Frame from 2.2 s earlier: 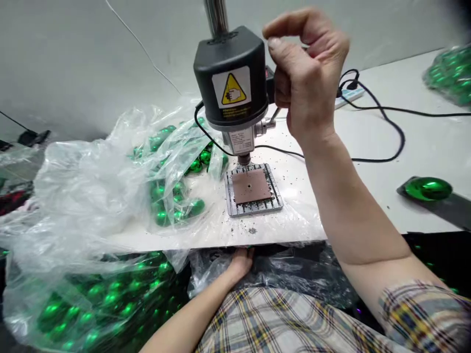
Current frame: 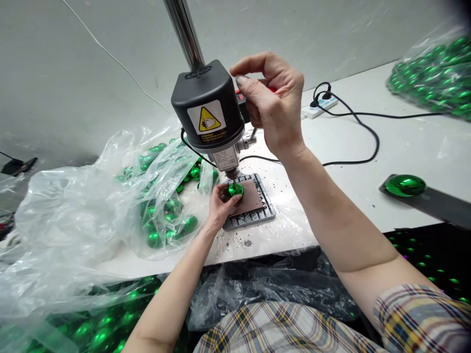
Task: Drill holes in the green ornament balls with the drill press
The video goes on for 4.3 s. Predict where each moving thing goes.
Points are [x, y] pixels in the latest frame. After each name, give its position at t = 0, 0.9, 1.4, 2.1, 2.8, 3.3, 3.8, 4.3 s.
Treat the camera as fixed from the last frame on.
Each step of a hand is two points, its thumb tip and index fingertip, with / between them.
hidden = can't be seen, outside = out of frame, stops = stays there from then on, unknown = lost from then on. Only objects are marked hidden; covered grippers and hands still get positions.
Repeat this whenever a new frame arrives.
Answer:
drill press feed lever with red knob: [255, 130] [256, 144] [257, 150] [254, 133] [252, 133] [252, 133] [252, 133] [256, 132]
green ornament ball: [235, 190] [240, 193] [240, 193] [270, 278] hidden hidden hidden hidden
green ornament ball: hidden hidden hidden hidden [194, 179] [193, 178] [192, 176] [230, 191]
left hand: [242, 195]/[229, 187] [247, 200]/[236, 189] [247, 201]/[236, 188] [267, 289]/[273, 269] [197, 185]/[198, 179] unknown
right hand: [230, 56]/[229, 77] [254, 127]/[249, 125] [260, 165]/[260, 159] [233, 69]/[238, 68] [233, 74]/[235, 79] [232, 64]/[235, 79] [233, 68]/[237, 81] [233, 77]/[234, 81]

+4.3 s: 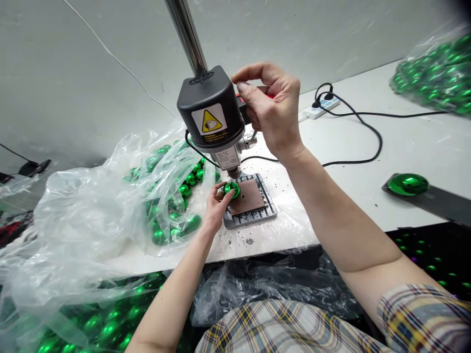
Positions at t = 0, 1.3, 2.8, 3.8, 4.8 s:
drill press feed lever with red knob: [255, 132] [253, 144] [252, 133] stops
green ornament ball: [232, 190] [243, 191] hidden hidden hidden
left hand: [235, 190]/[227, 184] [250, 198]/[239, 187] [254, 268]/[253, 258] unknown
right hand: [233, 82]/[234, 86] [254, 131]/[250, 130] [235, 74]/[234, 79] [232, 80]/[231, 81] [235, 53]/[232, 78]

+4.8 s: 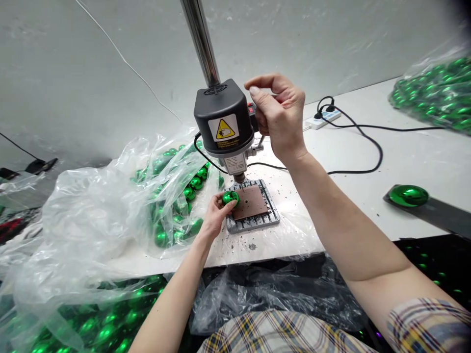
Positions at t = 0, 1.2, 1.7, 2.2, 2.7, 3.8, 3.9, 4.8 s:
drill press feed lever with red knob: [262, 139] [262, 146] [262, 157] [264, 159] [264, 136] [264, 135] [264, 137] [257, 143]
green ornament ball: [230, 198] [247, 197] [247, 197] [247, 197] [268, 281] hidden hidden hidden
clear plastic collection bag: [272, 290] [272, 290] [272, 290] [272, 290] [272, 290] [269, 305] [271, 310] [273, 290]
left hand: [236, 201]/[229, 194] [254, 205]/[245, 190] [254, 205]/[245, 190] [254, 204]/[245, 190] [270, 288]/[266, 261] [273, 321]/[272, 334] [271, 323]/[272, 323] unknown
right hand: [253, 71]/[245, 91] [255, 116]/[251, 114] [266, 160]/[264, 153] [267, 157]/[263, 153] [253, 83]/[248, 89] [244, 66]/[250, 84] [243, 71]/[249, 86] [244, 96]/[242, 96]

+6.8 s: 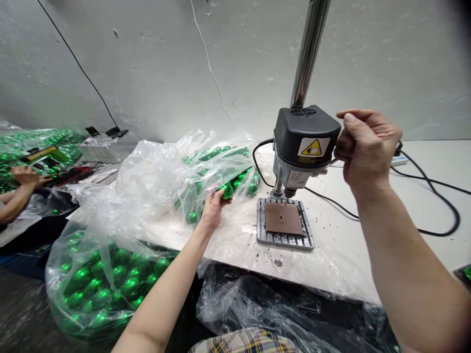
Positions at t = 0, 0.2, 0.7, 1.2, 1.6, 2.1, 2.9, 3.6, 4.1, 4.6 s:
drill press feed lever with red knob: [333, 161] [336, 160] [337, 159] [337, 159] [337, 159] [336, 170] [337, 180] [340, 164] stops
green ornament ball: [225, 191] [237, 202] [274, 203] [285, 210] [285, 209] [285, 209] [286, 209] [287, 245] hidden hidden
left hand: [225, 187]/[228, 185] [231, 194]/[240, 199] [278, 205]/[269, 196] [288, 218]/[283, 203] [291, 216]/[283, 204] [293, 217]/[283, 205] [293, 217]/[283, 205] [292, 257]/[287, 238] [283, 299]/[296, 296] [241, 182]/[237, 179]
right hand: [342, 120]/[340, 118] [347, 119]/[344, 117] [351, 111]/[345, 115] [354, 109]/[344, 115] [352, 110]/[344, 116] [361, 145]/[350, 139] [341, 190]/[345, 182] [363, 114]/[341, 120] [359, 118]/[348, 124] [360, 127]/[345, 123]

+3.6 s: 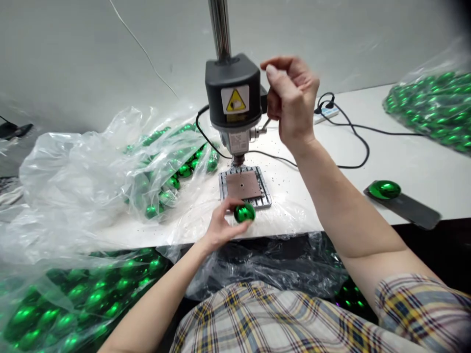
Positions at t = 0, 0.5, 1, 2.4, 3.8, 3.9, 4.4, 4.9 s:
drill press feed lever with red knob: [267, 122] [264, 123] [263, 119] [266, 120] [263, 140] [265, 135] [265, 115] [267, 115]
green ornament ball: hidden hidden hidden [243, 180] [242, 179] [243, 179] [241, 180] [253, 253]
left hand: [249, 221]/[244, 207] [250, 257]/[261, 251] [196, 164]/[191, 161] [245, 189]/[240, 175] [249, 186]/[238, 175] [249, 186]/[239, 175] [248, 186]/[238, 177] [255, 268]/[266, 256]
right hand: [269, 55]/[260, 70] [266, 61]/[263, 73] [267, 71]/[260, 72] [266, 67]/[264, 74] [271, 150]/[271, 143] [277, 134]/[274, 127] [259, 60]/[256, 56] [263, 61]/[256, 59]

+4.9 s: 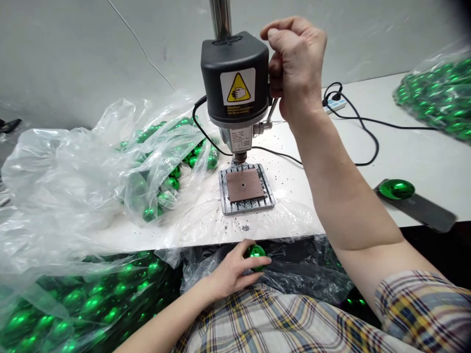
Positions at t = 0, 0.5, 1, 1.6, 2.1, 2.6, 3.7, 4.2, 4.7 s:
drill press feed lever with red knob: [273, 107] [273, 106] [272, 105] [272, 107] [272, 106] [272, 107] [273, 117] [274, 130] [275, 126]
green ornament ball: hidden hidden hidden [218, 177] [228, 175] [238, 174] [244, 178] stops
left hand: [258, 273]/[269, 260] [235, 214]/[243, 220] [197, 157]/[192, 154] [211, 167]/[214, 165] [229, 173]/[224, 165] [244, 183]/[236, 167] [251, 186]/[241, 174] stops
right hand: [271, 42]/[263, 37] [269, 48]/[263, 38] [269, 48]/[263, 39] [271, 40]/[265, 38] [271, 37]/[264, 35] [272, 35]/[266, 34] [274, 60]/[274, 63] [281, 131]/[284, 121] [288, 111]/[284, 100]

